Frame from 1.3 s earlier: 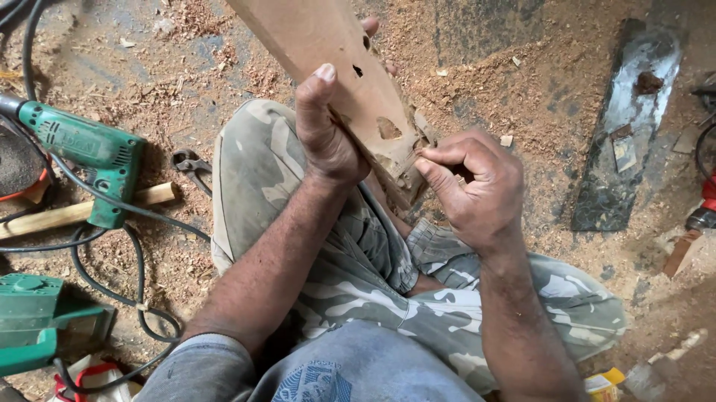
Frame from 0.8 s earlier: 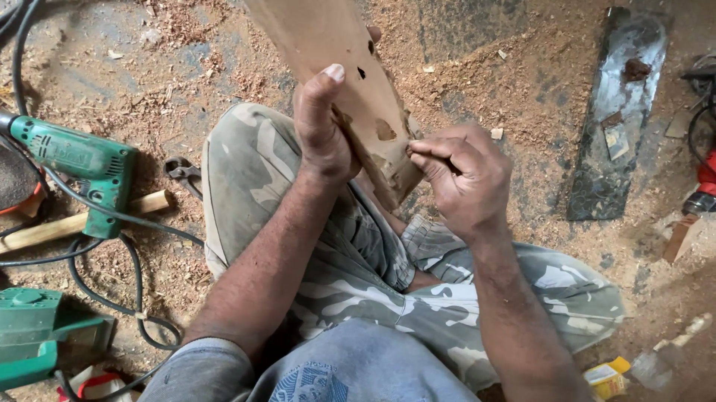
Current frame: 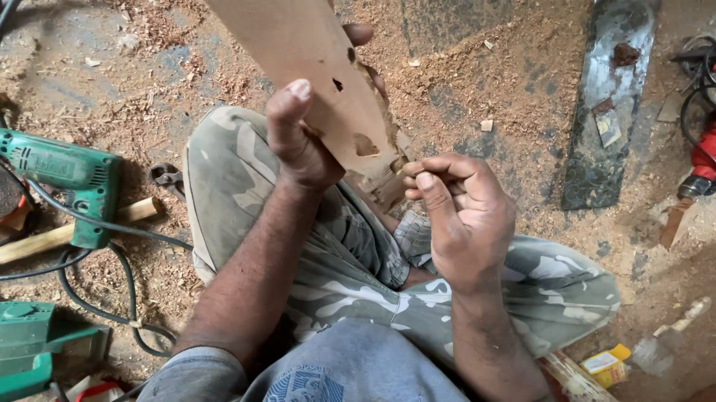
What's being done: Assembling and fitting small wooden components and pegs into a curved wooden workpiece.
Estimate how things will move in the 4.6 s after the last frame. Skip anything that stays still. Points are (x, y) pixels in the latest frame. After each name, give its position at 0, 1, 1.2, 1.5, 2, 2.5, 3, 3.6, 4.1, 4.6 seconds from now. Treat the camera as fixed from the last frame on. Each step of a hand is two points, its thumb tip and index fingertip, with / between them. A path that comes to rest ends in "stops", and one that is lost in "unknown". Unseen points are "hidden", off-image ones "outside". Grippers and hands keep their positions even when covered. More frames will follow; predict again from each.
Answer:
curved wooden workpiece with holes: (319, 80) (324, 75) (314, 72) (308, 71) (313, 73) (304, 69) (294, 56) (298, 52) (304, 84) (320, 80)
left hand: (302, 90)/(328, 14) (319, 90)/(342, 33) (306, 84)/(331, 33) (297, 79)/(314, 28) (305, 87)/(321, 24) (288, 70)/(312, 28) (290, 67)/(297, 20) (278, 57)/(302, 26) (258, 59)/(300, 30) (286, 65)/(323, 29)
right hand: (425, 176)/(425, 165) (403, 155)/(403, 147) (403, 154)/(401, 144) (405, 158)/(408, 132) (395, 162)/(401, 148) (359, 187)/(395, 137) (364, 175)/(391, 140) (356, 183)/(392, 143) (498, 169)/(490, 163) (443, 179)/(441, 176)

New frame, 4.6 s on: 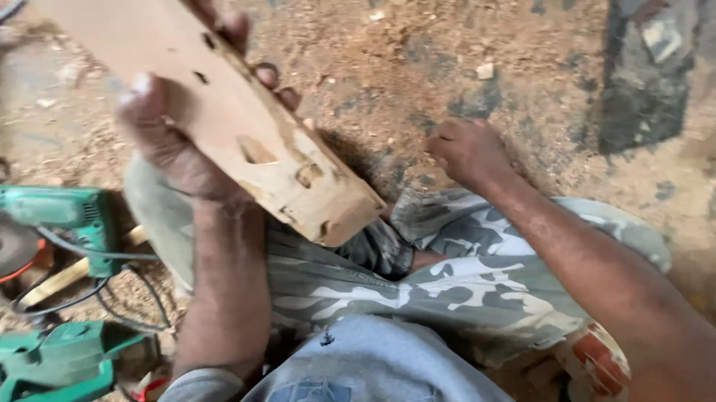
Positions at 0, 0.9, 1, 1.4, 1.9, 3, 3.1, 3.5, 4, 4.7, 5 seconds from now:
curved wooden workpiece with holes: (213, 100) (224, 134) (220, 138) (234, 143) (252, 155) (317, 151) (311, 144) (286, 139) (288, 135) (288, 143) (280, 141)
left hand: (152, 101)/(202, 36) (172, 168)/(270, 61) (168, 169)/(270, 58) (177, 165)/(268, 61) (179, 151)/(274, 62) (247, 107)/(318, 74) (225, 102)/(299, 68) (195, 103)/(261, 65) (191, 98)/(253, 62) (214, 115)/(284, 49) (225, 126)/(279, 54)
right hand: (434, 153)/(432, 151) (444, 124)/(441, 122) (444, 129)/(440, 131) (448, 166)/(448, 160) (383, 237)/(384, 225) (492, 132)/(503, 101) (514, 135)/(516, 112) (485, 149)/(485, 146) (483, 142)/(485, 142) (408, 202)/(411, 188) (376, 201)/(400, 185)

